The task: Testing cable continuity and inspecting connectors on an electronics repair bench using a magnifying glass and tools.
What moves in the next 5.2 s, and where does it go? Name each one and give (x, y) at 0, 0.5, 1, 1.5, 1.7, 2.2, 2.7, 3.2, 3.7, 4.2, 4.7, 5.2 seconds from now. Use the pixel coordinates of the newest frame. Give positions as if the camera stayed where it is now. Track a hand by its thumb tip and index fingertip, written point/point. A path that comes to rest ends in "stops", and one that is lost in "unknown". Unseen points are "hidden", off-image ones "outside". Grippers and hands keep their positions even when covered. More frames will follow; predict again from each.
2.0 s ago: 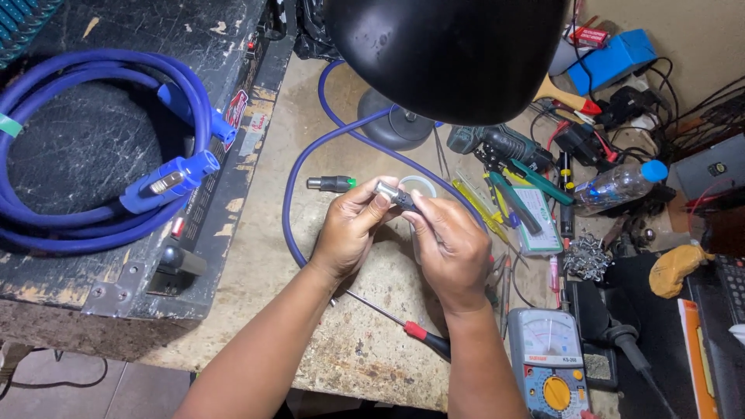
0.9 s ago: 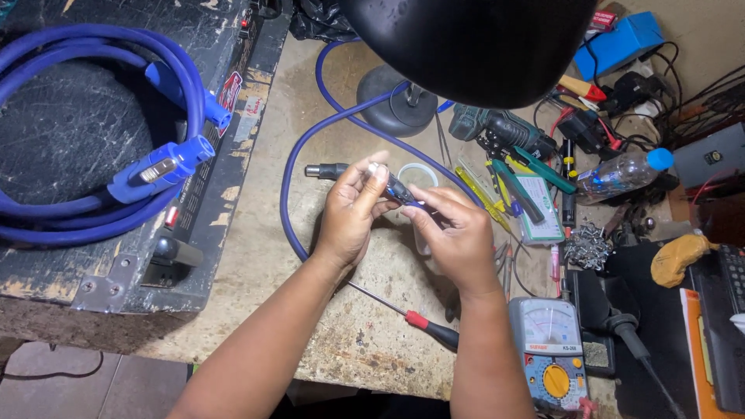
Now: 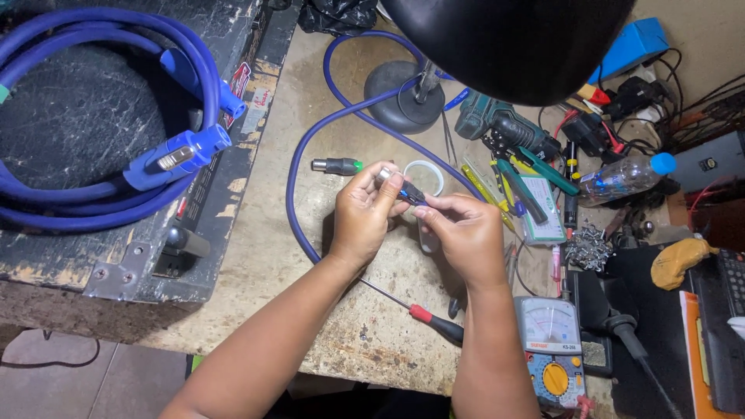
blue cable with metal XLR connector: (403, 189) (401, 178) (381, 160) (483, 171) (457, 178) (429, 179) (417, 183) (415, 192) (416, 188) (414, 182) stops
small black connector sleeve: hidden hidden hidden (402, 179) (397, 171) (385, 154) (381, 152) (399, 176) (406, 176) (410, 180) stops
left hand: (398, 174)/(396, 165) (425, 197)/(391, 133) (404, 177)/(355, 121) (389, 153)/(391, 116) (392, 200)/(404, 175) (398, 168)/(396, 141) (382, 155)/(384, 125) (396, 169)/(398, 148) (406, 163)/(413, 143) (405, 166)/(407, 146) (400, 164)/(400, 143) (398, 165)/(403, 144)
right hand: (417, 208)/(425, 194) (418, 203)/(425, 193) (490, 259)/(491, 216) (470, 201)/(485, 173) (458, 201)/(471, 170) (433, 198)/(443, 174) (425, 204)/(434, 186) stops

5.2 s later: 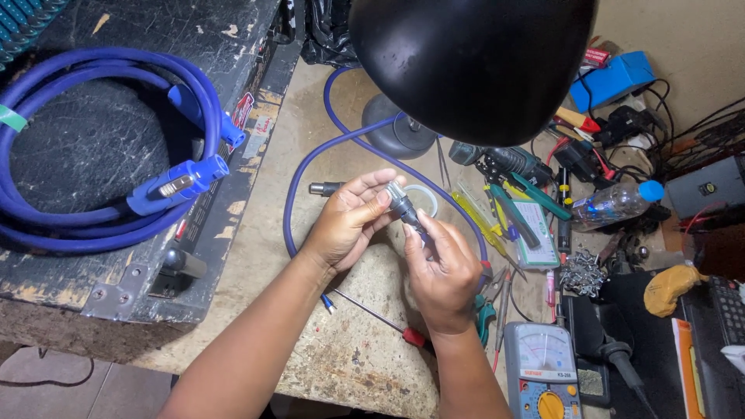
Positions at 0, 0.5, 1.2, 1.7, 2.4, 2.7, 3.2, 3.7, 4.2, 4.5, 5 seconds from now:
blue cable with metal XLR connector: (403, 207) (404, 209) (402, 210) (404, 210) (397, 204) (399, 205) (406, 213) (408, 215) (413, 219) (422, 233) (422, 243)
left hand: (388, 192)/(393, 171) (395, 197)/(399, 174) (399, 199)/(396, 177) (402, 203)/(399, 190) (400, 199)/(395, 181) (401, 196)/(399, 183) (422, 228)/(407, 195) (427, 233)/(412, 200) (426, 229)/(403, 209) (423, 229)/(412, 219) (418, 236)/(414, 224)
right hand: (410, 228)/(418, 214) (411, 229)/(420, 214) (405, 228)/(416, 210) (407, 230)/(417, 212) (409, 228)/(415, 218) (414, 227)/(417, 218) (416, 229)/(419, 217) (415, 233)/(416, 224) (415, 231)/(391, 237) (414, 232)/(395, 234) (414, 235)/(414, 224)

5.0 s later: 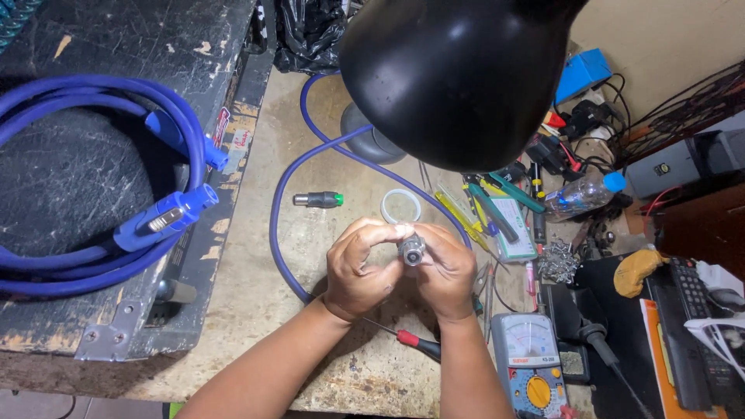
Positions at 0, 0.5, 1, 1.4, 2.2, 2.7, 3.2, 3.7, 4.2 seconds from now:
blue cable with metal XLR connector: (412, 250) (400, 228) (399, 228) (362, 197) (334, 186) (375, 211) (388, 222) (384, 225) (400, 228)
small black connector sleeve: hidden hidden hidden (369, 205) (342, 190) (388, 215) (400, 226) (397, 233) (410, 234)
left hand: (408, 243)/(404, 234) (416, 238)/(412, 213) (417, 242)/(410, 214) (355, 191)/(361, 179) (318, 177)/(329, 169) (373, 202)/(370, 191) (390, 213)/(385, 202) (393, 214)/(385, 210) (404, 225)/(400, 205)
right hand: (404, 243)/(402, 231) (407, 233)/(397, 229) (402, 240)/(399, 229) (458, 277)/(460, 233) (440, 306)/(436, 282) (417, 243)/(431, 219) (400, 243)/(412, 222) (403, 243)/(404, 227) (413, 246)/(425, 221)

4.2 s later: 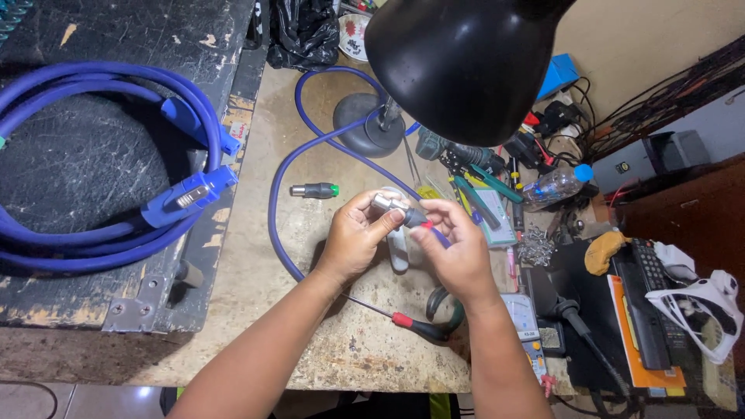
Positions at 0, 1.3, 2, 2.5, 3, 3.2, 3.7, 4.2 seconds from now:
blue cable with metal XLR connector: (399, 212) (412, 223) (407, 223) (409, 228) (357, 302) (366, 324) (371, 306) (401, 327)
small black connector sleeve: (409, 216) (421, 230) (416, 230) (417, 234) (370, 303) (371, 303) (375, 304) (402, 325)
left hand: (403, 208)/(399, 191) (418, 225)/(415, 203) (412, 220)/(408, 210) (415, 222)/(411, 212) (356, 307)/(363, 285) (352, 320)/(357, 306) (377, 324)/(365, 304) (406, 343)/(401, 345)
right hand: (413, 227)/(423, 205) (418, 232)/(411, 237) (408, 244)/(421, 220) (413, 250)/(423, 232) (391, 323)/(379, 298) (396, 333)/(402, 332) (420, 299)/(434, 297) (409, 329)/(395, 301)

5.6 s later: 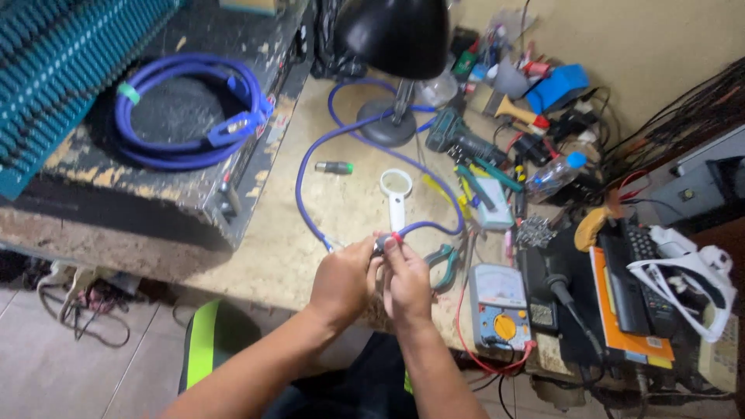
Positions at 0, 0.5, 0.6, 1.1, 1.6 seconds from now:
left hand: (383, 258)/(380, 243) (383, 264)/(373, 278) (370, 262)/(375, 237) (377, 250)/(369, 239) (377, 252)/(382, 249)
right hand: (389, 239)/(378, 233) (388, 242)/(364, 241) (381, 240)/(372, 238) (388, 226)/(371, 217) (392, 235)/(370, 219)

